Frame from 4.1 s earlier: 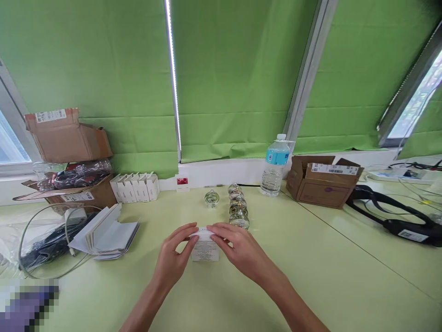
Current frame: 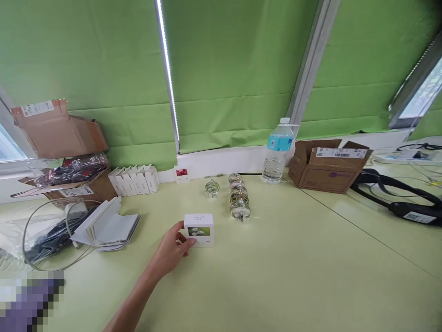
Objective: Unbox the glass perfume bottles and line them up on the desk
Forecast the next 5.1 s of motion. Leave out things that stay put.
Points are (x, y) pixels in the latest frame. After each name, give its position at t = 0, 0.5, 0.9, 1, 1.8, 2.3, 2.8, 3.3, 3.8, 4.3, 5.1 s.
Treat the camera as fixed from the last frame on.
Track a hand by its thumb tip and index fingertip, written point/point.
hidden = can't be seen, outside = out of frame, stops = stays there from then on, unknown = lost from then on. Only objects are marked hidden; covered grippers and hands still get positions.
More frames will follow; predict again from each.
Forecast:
small white perfume box: (199, 230) (198, 230) (198, 230) (199, 230) (208, 235) (212, 241) (208, 244) (208, 252) (205, 241) stops
left hand: (196, 239)/(194, 228) (196, 238)/(194, 227) (196, 237)/(195, 228) (197, 237)/(197, 228) (202, 244)/(202, 232) (201, 246)/(204, 239) (192, 248)/(199, 236) (194, 250)/(201, 236) (197, 248)/(205, 237) (197, 255)/(205, 244) (198, 255)/(207, 245)

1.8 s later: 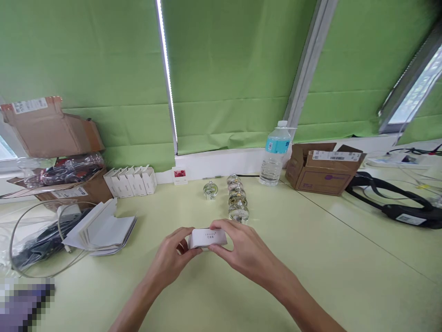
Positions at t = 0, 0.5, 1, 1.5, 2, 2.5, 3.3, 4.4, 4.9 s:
small white perfume box: (207, 238) (211, 244) (207, 247) (207, 255) (204, 244) (204, 245) (203, 243) (199, 233) (198, 230)
glass perfume bottle with gold cap: hidden hidden (207, 240) (208, 244) hidden hidden hidden (204, 218) (202, 217)
left hand: (201, 248)/(201, 234) (199, 249)/(203, 242) (190, 251)/(198, 239) (192, 253)/(199, 239) (195, 252)/(204, 240) (196, 258)/(204, 247) (197, 259)/(206, 248) (196, 241)/(191, 230) (195, 239)/(188, 227)
right hand: (214, 244)/(211, 232) (214, 253)/(219, 241) (216, 266)/(210, 262) (217, 244)/(212, 243) (219, 245)/(222, 260) (217, 252)/(216, 255) (213, 249)/(215, 257) (211, 210)/(220, 209) (206, 209)/(212, 206)

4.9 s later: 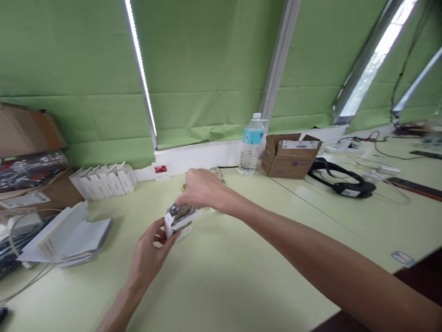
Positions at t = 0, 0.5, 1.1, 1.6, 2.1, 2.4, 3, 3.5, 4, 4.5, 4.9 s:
small white perfume box: (180, 224) (177, 223) (181, 227) (181, 227) (181, 226) (180, 225) (181, 225) (181, 224) (171, 218) (158, 214) (158, 213)
glass perfume bottle with gold cap: (182, 210) (177, 208) (180, 204) (181, 202) (207, 206) (219, 208) (226, 224) stops
left hand: (177, 232)/(170, 222) (175, 231)/(166, 220) (178, 233)/(172, 223) (176, 231)/(173, 220) (175, 231)/(173, 220) (175, 231)/(173, 221) (177, 232)/(173, 221) (175, 231)/(173, 220) (164, 224)/(162, 215) (155, 222)/(152, 213) (154, 222)/(153, 215)
right hand: (186, 202)/(191, 199) (176, 203)/(177, 195) (185, 195)/(192, 194) (186, 192)/(192, 191) unknown

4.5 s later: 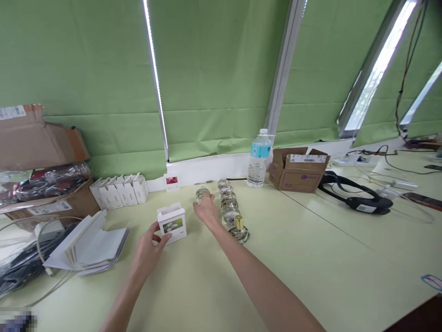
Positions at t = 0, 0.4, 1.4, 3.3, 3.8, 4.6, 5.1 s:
glass perfume bottle with silver cap: (202, 194) (202, 193) (197, 230) (189, 244) stops
left hand: (170, 233)/(166, 224) (168, 233)/(167, 226) (165, 233)/(163, 228) (185, 254)/(187, 243) stops
right hand: (196, 204)/(204, 195) (196, 196)/(208, 188) (192, 239)/(197, 219) (197, 225)/(197, 217) (193, 220)/(191, 221) (191, 233)/(191, 243) (192, 231)/(195, 246)

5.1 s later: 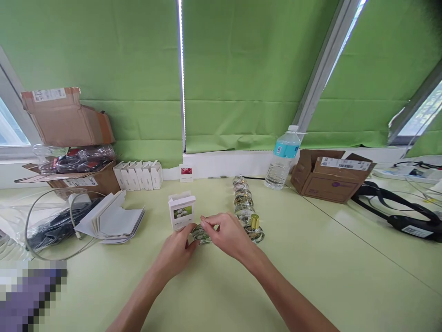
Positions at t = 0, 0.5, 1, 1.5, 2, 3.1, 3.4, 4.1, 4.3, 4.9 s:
small white perfume box: (182, 211) (182, 211) (182, 211) (182, 211) (182, 211) (202, 234) (202, 236) (202, 237) (202, 236) (203, 229)
glass perfume bottle with silver cap: (200, 234) (203, 232) (200, 235) (202, 232) (205, 235) (206, 222) (204, 226) (204, 230) (203, 231) (204, 226)
small silver bottle cap: hidden hidden (206, 222) (205, 221) (207, 224) (223, 214) (215, 224) (207, 229) (206, 231) (207, 225)
left hand: (196, 242)/(199, 232) (196, 240)/(200, 231) (196, 242)/(200, 230) (198, 242)/(201, 233) (180, 214)/(172, 197) (190, 239)/(191, 227) (193, 239)/(191, 225) (193, 239)/(193, 225) (192, 240)/(192, 225) (191, 238)/(200, 227)
right hand: (205, 221)/(207, 237) (225, 238)/(219, 241) (206, 223)/(202, 220) (207, 236)/(204, 218) (209, 235)/(210, 232) (216, 228)/(212, 216) (215, 232)/(206, 222) (208, 235)/(201, 227) (207, 235)/(201, 229) (215, 225)/(205, 220)

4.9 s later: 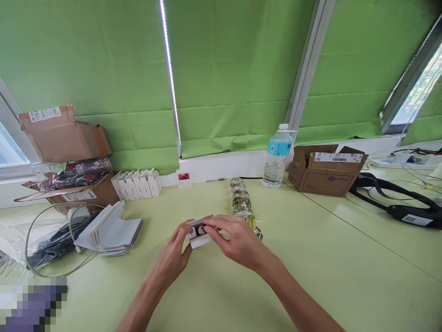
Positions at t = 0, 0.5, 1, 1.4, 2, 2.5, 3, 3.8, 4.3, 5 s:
small white perfume box: (200, 234) (200, 228) (199, 231) (197, 232) (199, 233) (198, 233) (202, 244) (198, 240) (193, 254) (196, 255)
left hand: (188, 244)/(196, 232) (192, 235)/(194, 226) (189, 235)/(192, 228) (190, 233)/(190, 227) (194, 236)/(192, 229) (197, 241)/(192, 223) (206, 253)/(195, 217) (209, 250)/(197, 225) (189, 231)/(191, 231) (193, 240)/(194, 239)
right hand: (209, 230)/(200, 225) (210, 228)/(203, 217) (211, 233)/(205, 229) (209, 226)/(200, 221) (208, 225)/(204, 226) (208, 223)/(202, 223) (204, 230)/(197, 221) (205, 238)/(196, 233) (202, 245)/(197, 237) (203, 240)/(196, 230)

